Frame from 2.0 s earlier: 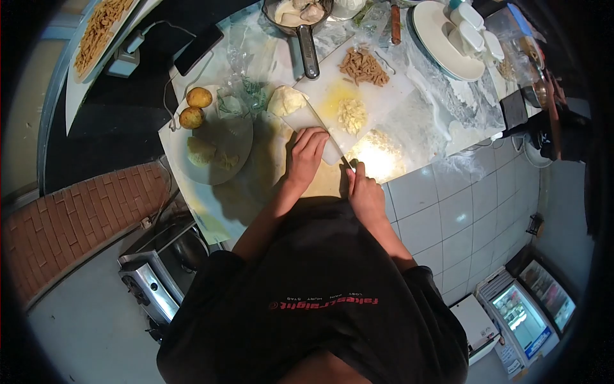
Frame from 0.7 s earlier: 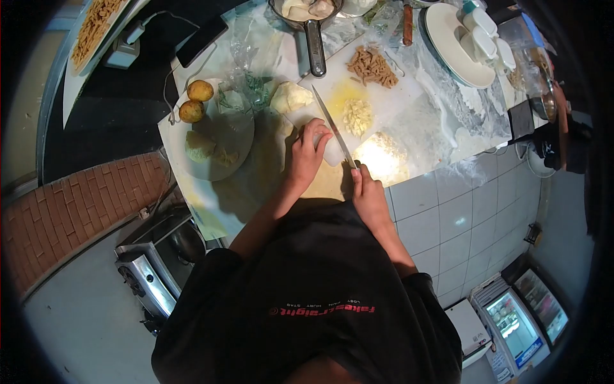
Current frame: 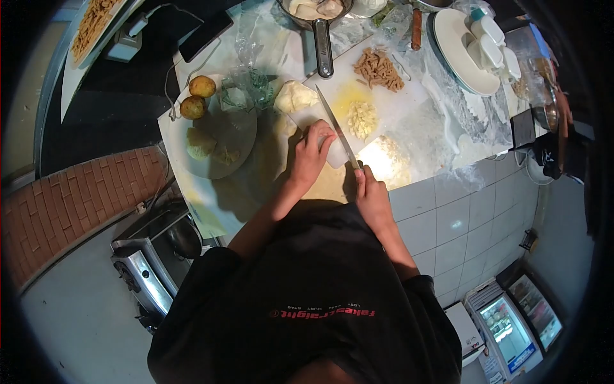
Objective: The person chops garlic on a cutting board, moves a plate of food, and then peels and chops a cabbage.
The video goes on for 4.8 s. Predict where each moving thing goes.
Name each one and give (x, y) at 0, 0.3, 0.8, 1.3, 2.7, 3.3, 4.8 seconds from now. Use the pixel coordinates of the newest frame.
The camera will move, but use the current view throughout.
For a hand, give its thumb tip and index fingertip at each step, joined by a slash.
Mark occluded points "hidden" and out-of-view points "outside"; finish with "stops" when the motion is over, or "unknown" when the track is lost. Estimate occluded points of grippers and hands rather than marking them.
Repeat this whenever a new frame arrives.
long kitchen knife: (339, 131) (338, 129) (338, 131) (344, 126) (364, 140) (362, 160) (402, 111)
left hand: (333, 136)/(327, 127) (334, 137)/(327, 128) (332, 137)/(328, 132) (336, 136)/(332, 130) (339, 118)/(336, 111) (271, 133)/(266, 125) (271, 91)/(279, 71)
right hand: (358, 171)/(361, 173) (356, 171)/(359, 175) (353, 170)/(356, 173) (356, 165)/(362, 169) (374, 171)/(364, 187) (377, 192)/(374, 202) (422, 145)/(416, 159)

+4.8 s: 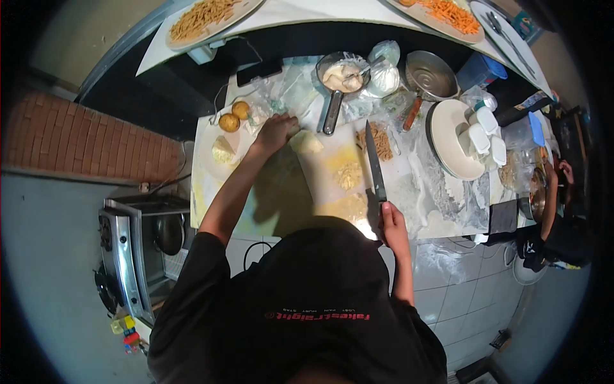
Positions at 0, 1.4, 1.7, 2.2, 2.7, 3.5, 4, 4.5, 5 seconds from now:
long kitchen knife: (376, 173) (347, 207) (354, 196) (354, 188) (347, 190) (335, 194) stops
small pale cabbage piece: hidden hidden (303, 159) (320, 171) (319, 175) (317, 182) (318, 180) (317, 179) (319, 176)
left hand: (289, 134)/(299, 121) (310, 165)/(307, 154) (301, 163)/(298, 152) (317, 176)/(314, 166) (319, 179)/(316, 168) (313, 182)/(316, 177) stops
right hand: (385, 202)/(379, 215) (370, 232)/(373, 233) (372, 221)/(374, 219) (368, 216)/(370, 218) (361, 219)/(364, 224) (353, 224)/(359, 228) (353, 223)/(360, 224) (355, 221)/(361, 218) (354, 218)/(363, 215)

